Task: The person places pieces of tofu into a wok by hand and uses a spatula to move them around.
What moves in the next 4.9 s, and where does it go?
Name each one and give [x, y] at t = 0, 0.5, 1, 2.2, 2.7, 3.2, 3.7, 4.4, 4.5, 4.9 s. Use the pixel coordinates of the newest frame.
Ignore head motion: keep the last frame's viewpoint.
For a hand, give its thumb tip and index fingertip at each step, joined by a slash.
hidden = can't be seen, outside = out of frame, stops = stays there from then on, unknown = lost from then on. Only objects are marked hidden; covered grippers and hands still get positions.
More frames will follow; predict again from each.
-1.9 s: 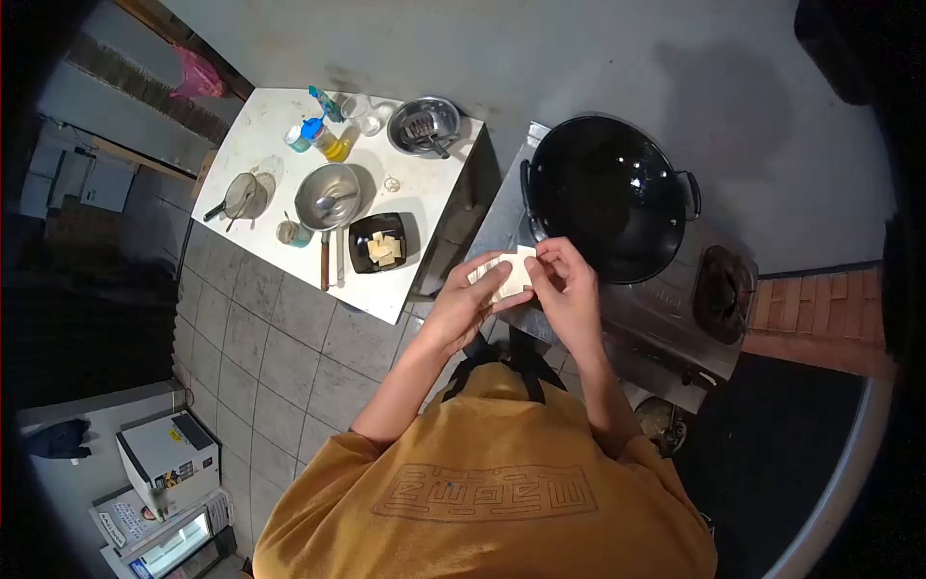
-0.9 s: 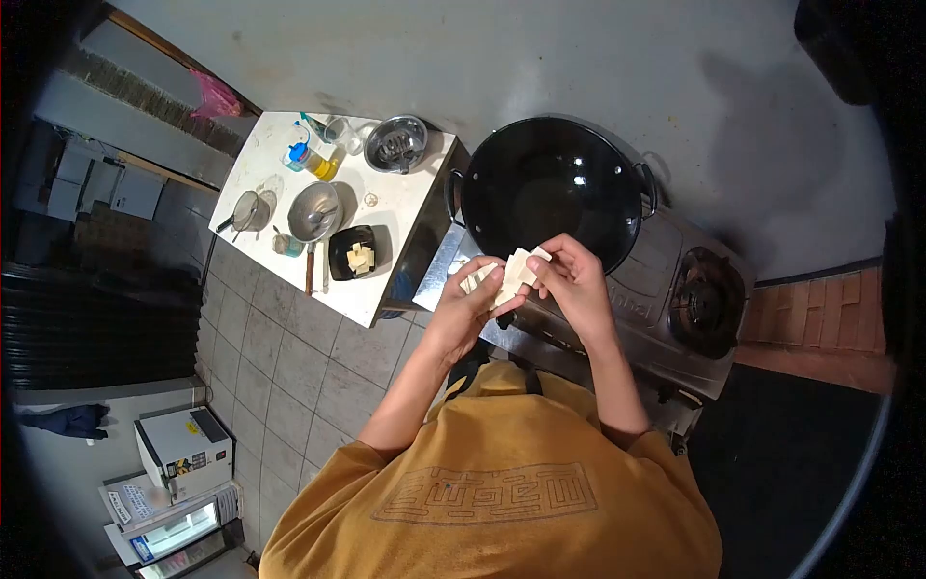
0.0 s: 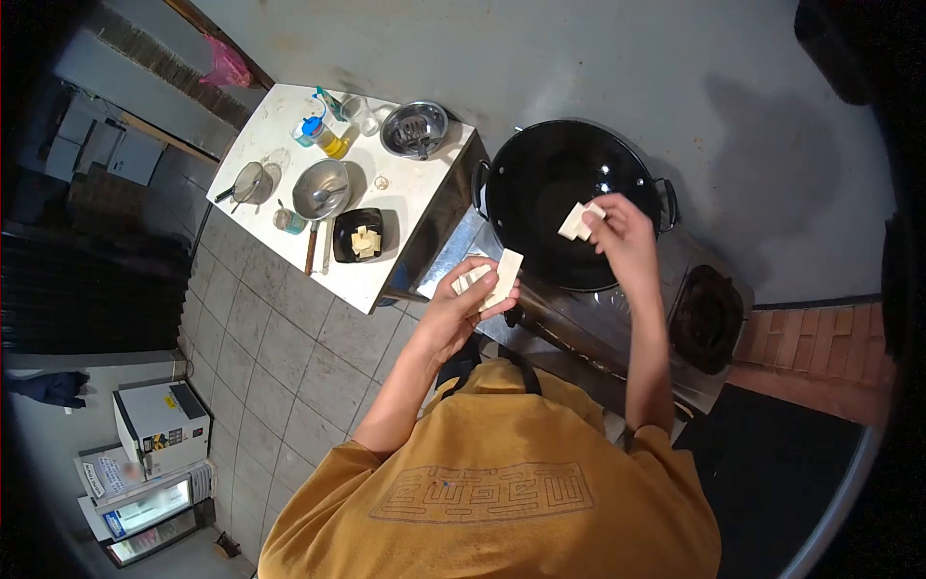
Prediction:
stack of tofu slices: [489, 281] [459, 297] [456, 296] [480, 317] [502, 324] [485, 334] [438, 313] [322, 278] stops
tofu slice: hidden hidden hidden hidden [517, 311] [561, 226] stops
tofu slice: hidden hidden hidden hidden hidden [609, 222] [588, 214] stops
left hand: [493, 274]/[500, 267] [461, 291]/[467, 285] [457, 289]/[461, 283] [482, 307]/[488, 300] [509, 314]/[516, 306] [494, 320]/[503, 316] [444, 298]/[451, 296] [326, 260]/[332, 260] stops
right hand: [587, 216]/[589, 211] [574, 204]/[572, 199] [586, 194]/[584, 175] [589, 168]/[594, 165] [529, 309]/[530, 299] [619, 214]/[618, 211] [541, 260]/[533, 259] [408, 170]/[433, 170] [410, 159]/[435, 158] [419, 138]/[417, 136]

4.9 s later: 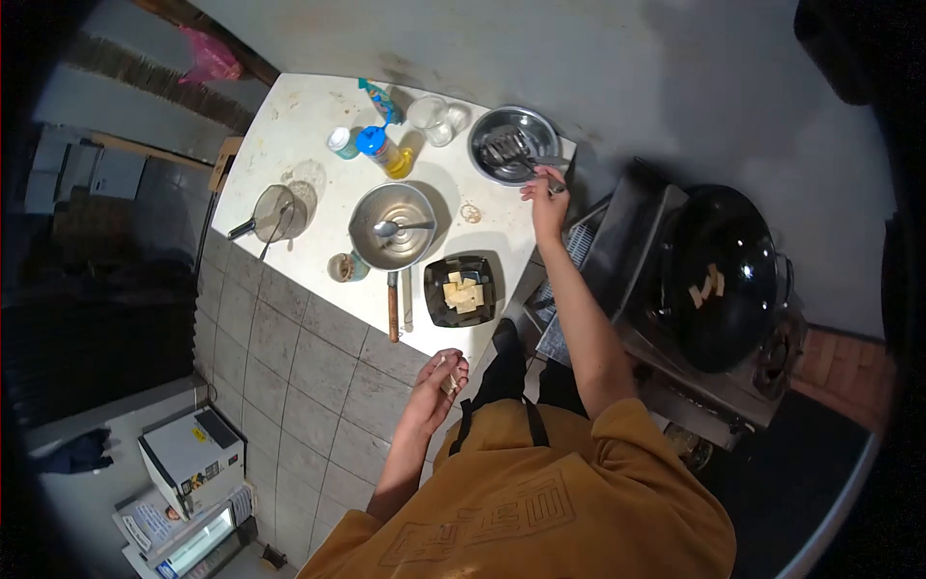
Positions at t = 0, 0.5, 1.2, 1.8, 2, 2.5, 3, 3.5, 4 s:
slotted metal spatula: [518, 156] [678, 299] [778, 311] [773, 289] [766, 294] [754, 296] [771, 295] [757, 300] [755, 296]
stack of tofu slices: [450, 381] [502, 343] [607, 411] [634, 426] [630, 427] [620, 418] [613, 413] [633, 417] [640, 420]
left hand: [453, 358]/[462, 354] [507, 321]/[512, 318] [611, 389]/[615, 383] [638, 409]/[637, 403] [633, 410]/[634, 404] [624, 400]/[626, 395] [616, 394]/[617, 387] [637, 398]/[637, 391] [645, 402]/[644, 396]
right hand: [543, 171]/[537, 167] [746, 363]/[733, 366] [811, 300]/[808, 308] [808, 288]/[803, 289] [803, 288]/[799, 292] [803, 291]/[795, 301] [802, 290]/[800, 291] [799, 301]/[792, 305] [791, 314]/[787, 310]

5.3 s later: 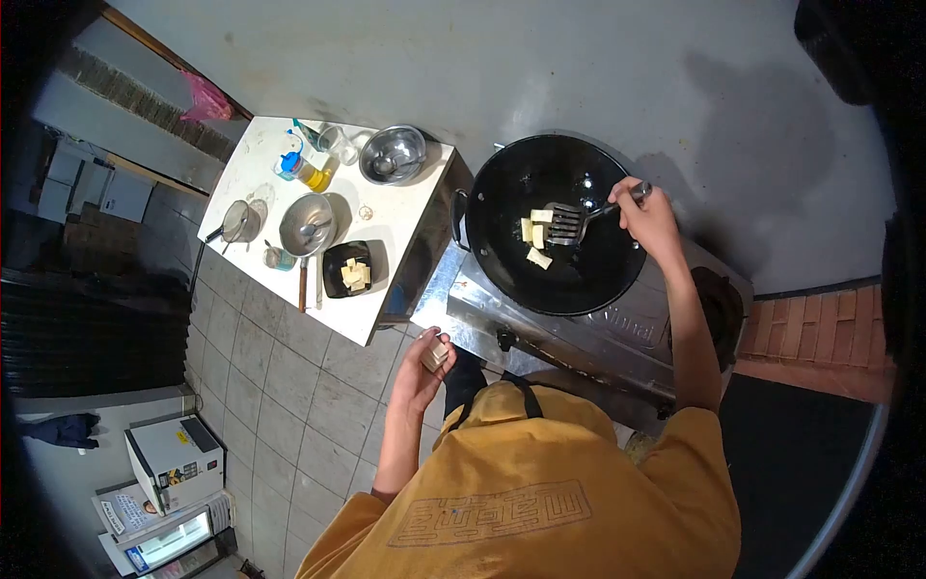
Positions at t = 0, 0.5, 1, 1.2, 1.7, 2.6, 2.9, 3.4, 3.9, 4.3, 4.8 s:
slotted metal spatula: [582, 219] [609, 202] [617, 227] [596, 221] [580, 208] [586, 213] [621, 222] [586, 219] [623, 226] [598, 240] [579, 219]
stack of tofu slices: [434, 353] [445, 355] [447, 358] [443, 360] [442, 355] [437, 357] [435, 358] [438, 362] [440, 366] [439, 361] [415, 331]
tofu slice: [538, 258] [538, 258] [538, 258] [538, 258] [538, 258] [538, 258] [538, 258] [538, 258] [538, 258] [560, 248] [552, 236]
tofu slice: [527, 230] [527, 230] [527, 230] [527, 230] [527, 230] [527, 230] [527, 230] [527, 230] [527, 230] [551, 248] [550, 247]
tofu slice: [538, 236] [561, 236] [561, 236] [564, 238] [544, 225] [533, 231] stops
tofu slice: [541, 216] [562, 219] [562, 219] [562, 219] [537, 210] [574, 227] [574, 227] [537, 215] stops
right hand: [619, 188]/[616, 204] [646, 180]/[642, 195] [637, 201]/[643, 214] [626, 193]/[624, 206] [612, 180]/[612, 193] [610, 198]/[618, 207] [634, 188]/[644, 199] [620, 192]/[621, 205] [643, 191]/[651, 200] [630, 202]/[627, 214] [630, 191]/[625, 205]

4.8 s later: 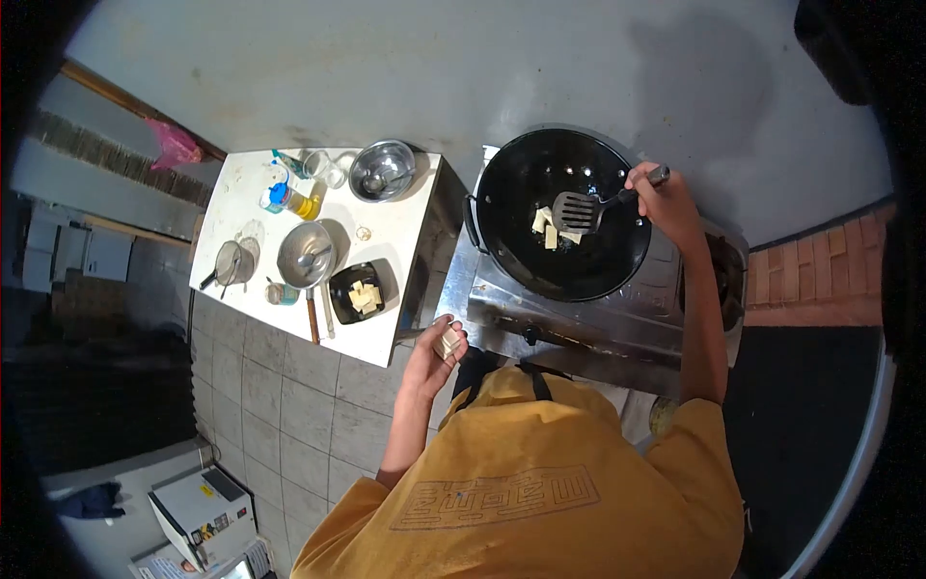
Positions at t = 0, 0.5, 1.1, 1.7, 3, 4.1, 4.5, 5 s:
slotted metal spatula: [595, 207] [609, 211] [600, 209] [622, 192] [610, 221] [612, 189] [611, 180] [612, 221]
stack of tofu slices: [449, 342] [402, 314] [435, 315] [465, 347] [498, 347] [485, 350] [493, 348] [495, 344]
tofu slice: [572, 227] [561, 218] [564, 200] [578, 202] [571, 201] [571, 201] [571, 201] [575, 216]
tofu slice: [551, 237] [551, 237] [551, 237] [551, 237] [570, 234] [579, 225] [579, 225] [575, 245]
left hand: [443, 321]/[450, 319] [400, 292]/[409, 290] [431, 293]/[440, 292] [456, 325]/[462, 323] [493, 326]/[502, 323] [479, 329]/[490, 326] [486, 327]/[498, 325] [490, 325]/[502, 322]
right hand: [638, 175]/[634, 188] [638, 183]/[644, 194] [634, 177]/[631, 191] [648, 171]/[648, 179] [634, 195]/[635, 207] [626, 186]/[632, 186] [631, 179]/[633, 178] [634, 197]/[637, 202]

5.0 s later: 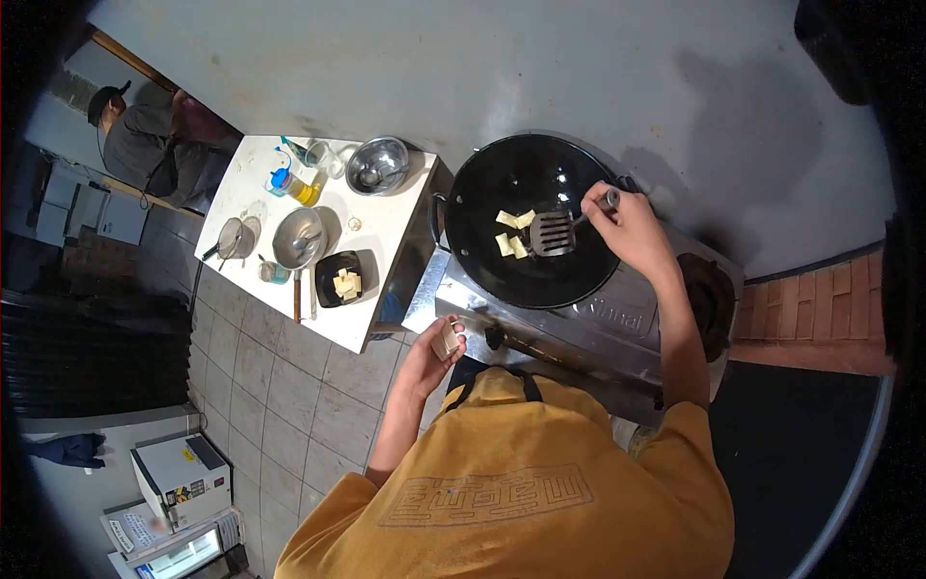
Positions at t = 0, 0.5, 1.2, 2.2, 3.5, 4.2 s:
slotted metal spatula: [566, 227] [580, 206] [574, 215] [553, 222] [564, 224] [556, 208]
tofu slice: [525, 219] [499, 217] stops
tofu slice: [506, 219] [506, 219] [530, 231] hidden [520, 240] [486, 250]

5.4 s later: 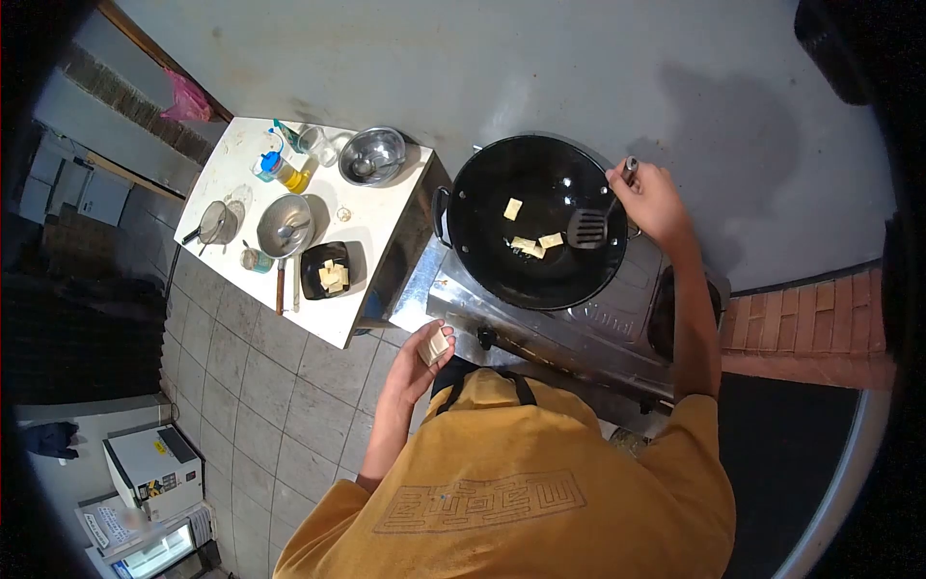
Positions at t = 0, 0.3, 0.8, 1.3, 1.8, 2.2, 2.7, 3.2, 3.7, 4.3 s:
slotted metal spatula: [596, 220] [595, 246] [560, 209] [604, 214] [558, 216] [571, 209] [539, 205] [547, 209] [604, 204] [555, 185]
tofu slice: [551, 240] [551, 240] [551, 240] [551, 240] [542, 200] [560, 194] [508, 200] [513, 208] [579, 217] [533, 198]
tofu slice: [521, 243] [521, 243] [523, 214] [579, 221] stops
tofu slice: [535, 250] [535, 250] [525, 197] [536, 212] [525, 196] [526, 194] [490, 198] [495, 202] [560, 219] [523, 220]
right hand: [611, 173]/[624, 184] [605, 188]/[623, 204] [591, 171]/[602, 191] [616, 174]/[628, 185] [593, 193]/[592, 200] [599, 190]/[601, 196] [587, 192]/[582, 200] [612, 185]/[606, 195] [630, 162]/[631, 173] [575, 149]/[584, 158]

